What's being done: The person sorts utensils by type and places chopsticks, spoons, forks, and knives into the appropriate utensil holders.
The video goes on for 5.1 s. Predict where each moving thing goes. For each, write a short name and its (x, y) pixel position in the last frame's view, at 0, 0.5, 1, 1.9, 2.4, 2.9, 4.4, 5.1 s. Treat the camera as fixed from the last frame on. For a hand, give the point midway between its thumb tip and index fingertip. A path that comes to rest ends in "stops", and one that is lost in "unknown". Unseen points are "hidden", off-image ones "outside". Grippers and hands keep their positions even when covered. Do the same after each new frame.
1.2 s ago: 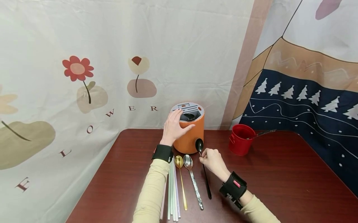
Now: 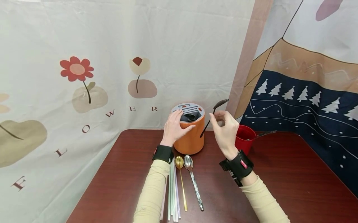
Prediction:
black long-handled spoon: (211, 118) (214, 108) (203, 114) (190, 116) stops
right hand: (214, 114) (219, 104) (207, 110) (201, 122) (201, 139) (199, 150) (195, 181) (198, 182)

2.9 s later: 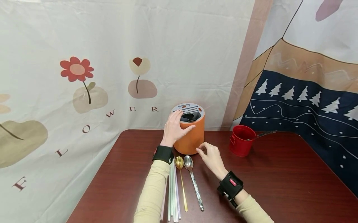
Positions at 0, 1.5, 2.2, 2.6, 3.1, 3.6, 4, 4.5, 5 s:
silver spoon: (195, 183) (196, 182) (198, 183) (198, 177) (199, 166) (199, 156) (201, 149) (211, 140) (224, 121)
right hand: (199, 150) (195, 181) (198, 182) (199, 176) (198, 164) (199, 156) (201, 150) (212, 141) (222, 120)

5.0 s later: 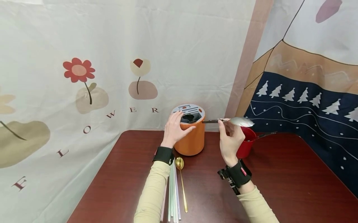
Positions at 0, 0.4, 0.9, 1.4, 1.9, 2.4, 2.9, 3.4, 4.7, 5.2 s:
silver spoon: (225, 121) (215, 117) (203, 118) (199, 117) (196, 114) stops
gold long-handled spoon: (182, 183) (182, 183) (182, 183) (182, 183) (182, 183) (182, 183) (182, 183) (183, 184) (188, 186) (194, 180)
right hand: (223, 121) (215, 116) (204, 115) (202, 116) (202, 127) (197, 145) (188, 160) (182, 175) (188, 185) (194, 180)

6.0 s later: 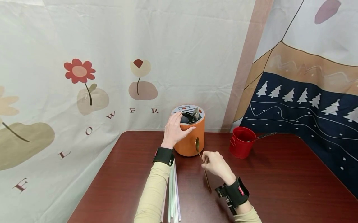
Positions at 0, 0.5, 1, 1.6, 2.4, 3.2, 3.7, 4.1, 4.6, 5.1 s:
gold long-handled spoon: (204, 165) (205, 149) (212, 140) (224, 136) (231, 132) (209, 113) (201, 113) stops
left hand: (189, 121) (190, 121) (189, 121) (189, 121) (189, 121) (190, 121) (189, 121) (190, 121) (189, 120) (177, 126)
right hand: (204, 165) (207, 152) (213, 143) (220, 138) (225, 130) (209, 114) (201, 116) stops

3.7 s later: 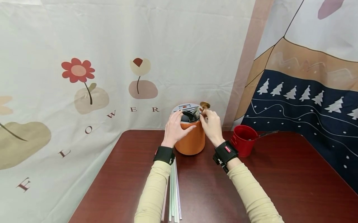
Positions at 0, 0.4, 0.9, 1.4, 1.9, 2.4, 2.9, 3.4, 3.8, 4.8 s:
pale purple chopstick: hidden hidden hidden (157, 180) (157, 180) (156, 179) (156, 178) (157, 173) (155, 163) (156, 145)
left hand: (190, 120) (190, 120) (190, 119) (177, 125) (157, 161) (155, 175) (155, 176) (156, 175) (154, 167) (156, 146)

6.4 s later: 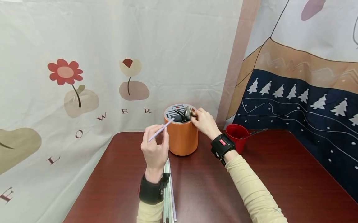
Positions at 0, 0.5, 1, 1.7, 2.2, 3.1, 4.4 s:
pale purple chopstick: (161, 129) (170, 115) (174, 115) stops
left hand: (164, 127) (173, 116) (177, 117) (174, 129) (166, 151) (154, 174) (156, 178)

